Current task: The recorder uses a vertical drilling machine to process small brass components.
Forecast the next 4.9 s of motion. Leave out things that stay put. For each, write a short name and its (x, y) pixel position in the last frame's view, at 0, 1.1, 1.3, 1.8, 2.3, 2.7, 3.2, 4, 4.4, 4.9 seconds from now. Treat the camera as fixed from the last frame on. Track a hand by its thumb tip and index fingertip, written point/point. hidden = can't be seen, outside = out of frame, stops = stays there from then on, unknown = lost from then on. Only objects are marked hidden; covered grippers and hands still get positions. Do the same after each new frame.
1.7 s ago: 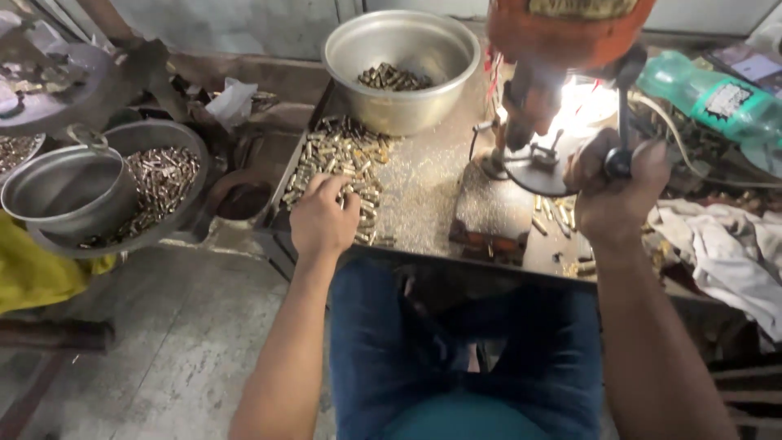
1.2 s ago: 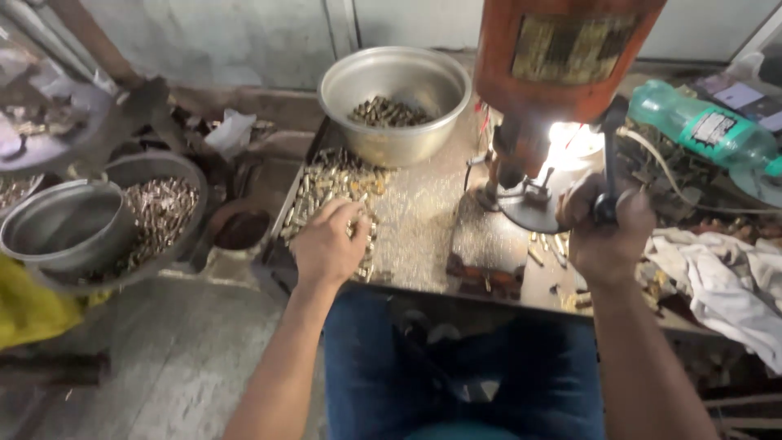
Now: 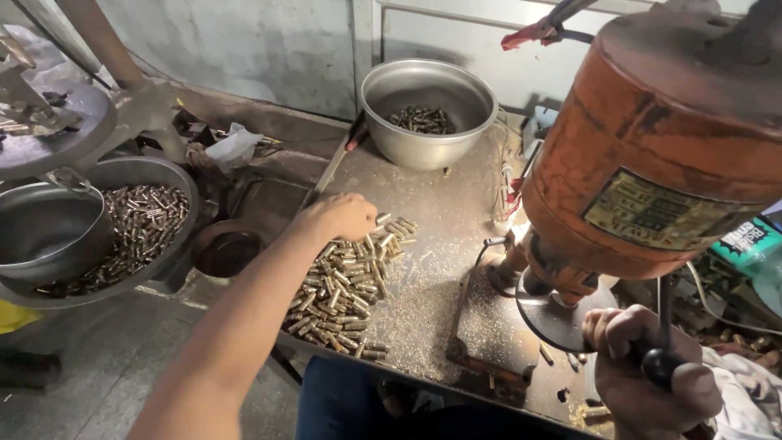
aluminium bowl of brass parts: (429, 114) (429, 114) (429, 114) (429, 114) (429, 114) (429, 114) (430, 103) (425, 180) stops
drill feed lever with black knob: (661, 348) (671, 359) (676, 364) (702, 376) (680, 357) (677, 351) (655, 344) (660, 339) (657, 339) (655, 345)
left hand: (365, 221)/(367, 228) (421, 255)/(417, 256) (445, 201)/(451, 185) (426, 218)/(426, 217) (437, 199)/(434, 186) (404, 276)/(395, 276) (424, 142)/(417, 137) (389, 231)/(397, 221) (395, 211)/(396, 191) (423, 257)/(421, 265)
right hand: (698, 369)/(625, 363) (712, 375)/(630, 366) (704, 373)/(629, 363) (665, 381)/(645, 366) (709, 362)/(639, 357) (721, 367)/(631, 360) (694, 367)/(620, 345) (710, 371)/(609, 344) (712, 370)/(606, 339) (710, 382)/(611, 344)

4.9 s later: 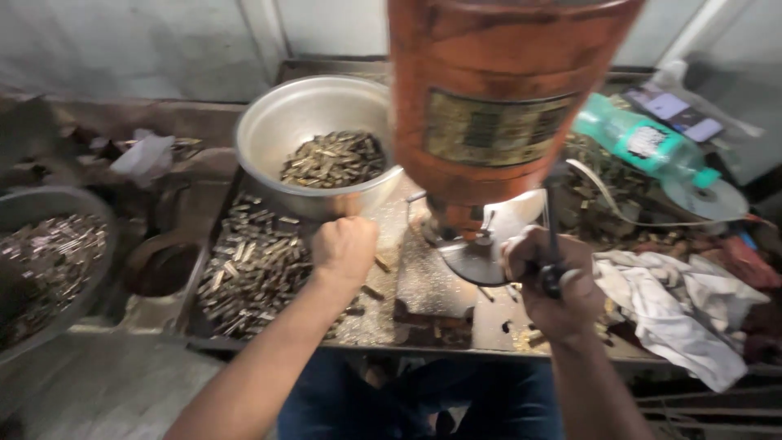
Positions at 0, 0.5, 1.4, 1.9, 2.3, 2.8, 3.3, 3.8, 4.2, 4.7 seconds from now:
drill feed lever with black knob: (552, 260) (553, 260) (541, 265) (535, 262) (521, 259) (536, 263) (538, 262) (542, 264) (539, 264) (525, 262)
small brass pin: hidden hidden hidden hidden hidden hidden (376, 263) (395, 251) (429, 247) (430, 249)
left hand: (357, 232)/(358, 240) (326, 235)/(325, 240) (406, 259)/(415, 239) (428, 252)/(422, 239) (427, 252)/(423, 239) (416, 253)/(414, 236) (368, 289)/(377, 287) (405, 259)/(399, 251) (425, 255)/(422, 240) (427, 255)/(423, 242)
right hand: (593, 281)/(523, 269) (586, 283)/(516, 274) (589, 294)/(503, 266) (550, 277)/(555, 201) (526, 265)/(541, 216) (564, 287)/(540, 196) (557, 281)/(543, 197) (579, 293)/(518, 240) (574, 292)/(514, 235) (533, 276)/(542, 221)

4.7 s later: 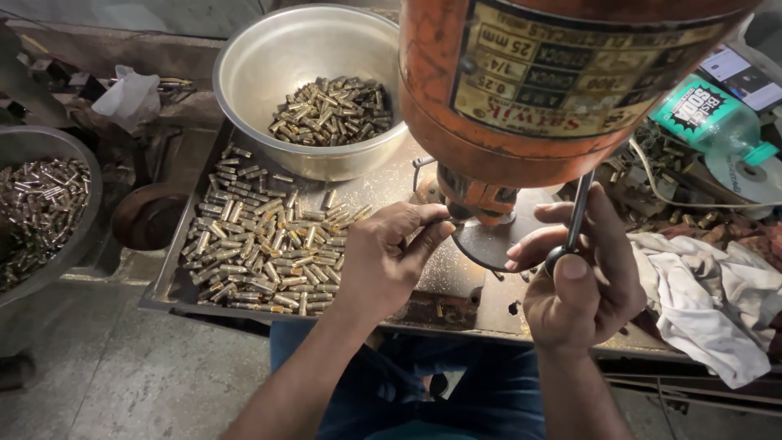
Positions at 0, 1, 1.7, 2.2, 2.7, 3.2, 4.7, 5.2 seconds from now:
drill feed lever with black knob: (571, 244) (595, 249) (593, 256) (568, 245) (586, 253) (592, 249) (563, 249) (590, 256)
left hand: (449, 228)/(444, 212) (381, 227)/(394, 228) (438, 230)/(436, 211) (445, 227)/(440, 212) (441, 229)/(439, 213) (381, 213)/(376, 207) (448, 230)/(442, 220) (442, 232)/(441, 212)
right hand: (582, 263)/(596, 196) (633, 295)/(564, 183) (641, 300)/(619, 137) (563, 265)/(607, 148) (602, 280)/(610, 150) (621, 287)/(614, 141) (544, 257)/(610, 132) (615, 289)/(613, 143)

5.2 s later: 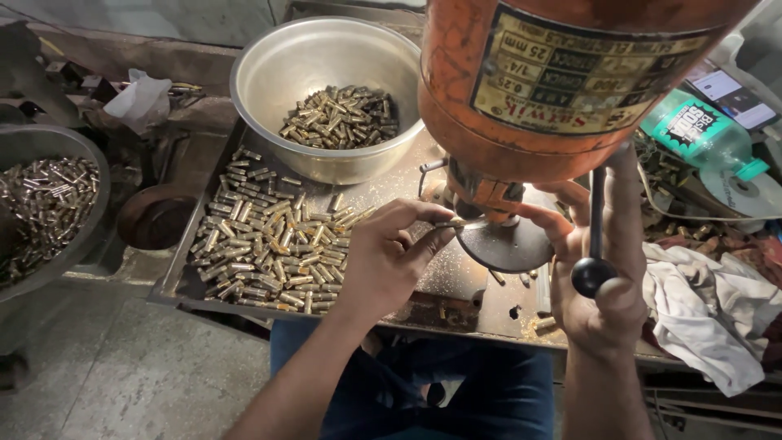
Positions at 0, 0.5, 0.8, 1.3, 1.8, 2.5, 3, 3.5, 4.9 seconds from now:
drill feed lever with black knob: (595, 254) (592, 253) (592, 253) (593, 253) (570, 245) (599, 254) (597, 254) (601, 257) (593, 258)
small brass pin: hidden hidden (389, 231) (456, 221) (458, 225) hidden hidden hidden hidden
small brass pin: hidden hidden hidden hidden hidden hidden hidden (380, 207) (447, 226)
left hand: (449, 232)/(448, 213) (388, 232)/(380, 221) (396, 244)/(392, 229) (448, 230)/(448, 214) (453, 230)/(448, 216) (375, 204)/(376, 198) (352, 213)/(352, 215) (382, 219)/(374, 214) (442, 233)/(445, 214)
right hand: (620, 284)/(617, 148) (617, 286)/(614, 147) (617, 287)/(614, 151) (629, 289)/(610, 153) (559, 260)/(612, 154) (639, 289)/(615, 143) (632, 288)/(609, 145) (634, 293)/(614, 148) (616, 288)/(609, 159)

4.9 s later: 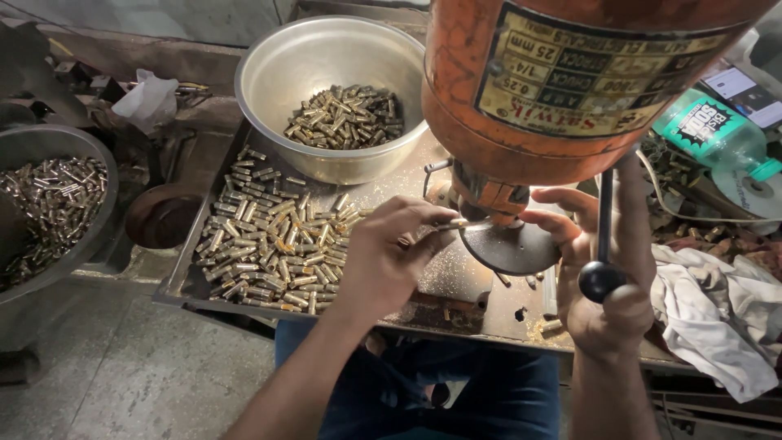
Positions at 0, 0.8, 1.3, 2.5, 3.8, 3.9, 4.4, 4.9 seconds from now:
drill feed lever with black knob: (602, 258) (607, 253) (606, 257) (612, 257) (614, 258) (611, 260) (582, 250) (607, 260)
small brass pin: hidden hidden hidden hidden (457, 223) (462, 224) (465, 230) (440, 218)
left hand: (448, 232)/(452, 212) (391, 203)/(396, 195) (454, 236)/(454, 218) (377, 202)/(377, 200) (454, 232)/(453, 214) (460, 234)/(456, 215) (463, 236)/(459, 220) (425, 223)/(424, 210)
right hand: (627, 288)/(620, 158) (651, 288)/(626, 151) (657, 304)/(579, 202) (659, 291)/(575, 197) (693, 331)/(548, 215) (696, 329)/(548, 215) (568, 263)/(577, 191) (660, 298)/(567, 184)

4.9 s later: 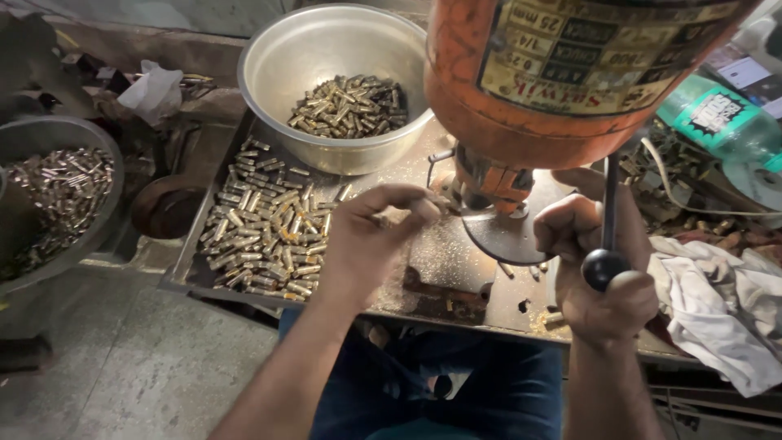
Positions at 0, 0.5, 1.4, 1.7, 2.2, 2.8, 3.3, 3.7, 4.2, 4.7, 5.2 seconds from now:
drill feed lever with black knob: (607, 246) (608, 244) (613, 248) (604, 247) (580, 231) (610, 246) (608, 248) (608, 249) (617, 251) (610, 250) (580, 235)
small brass pin: hidden hidden hidden hidden hidden hidden hidden (388, 213) (431, 221) (464, 217) (463, 216)
left hand: (425, 211)/(424, 198) (368, 274)/(378, 274) (451, 222)/(450, 207) (463, 220)/(457, 206) (462, 222)/(454, 208) (356, 199)/(358, 201) (361, 249)/(360, 245) (387, 232)/(387, 225) (425, 227)/(425, 214) (461, 220)/(456, 206) (460, 222)/(456, 207)
right hand: (659, 281)/(568, 170) (657, 280)/(569, 177) (695, 314)/(562, 180) (652, 283)/(563, 178) (568, 240)/(572, 184) (655, 282)/(580, 181) (659, 286)/(577, 178) (663, 290)/(575, 180) (697, 332)/(571, 176) (664, 309)/(570, 188) (572, 253)/(553, 204)

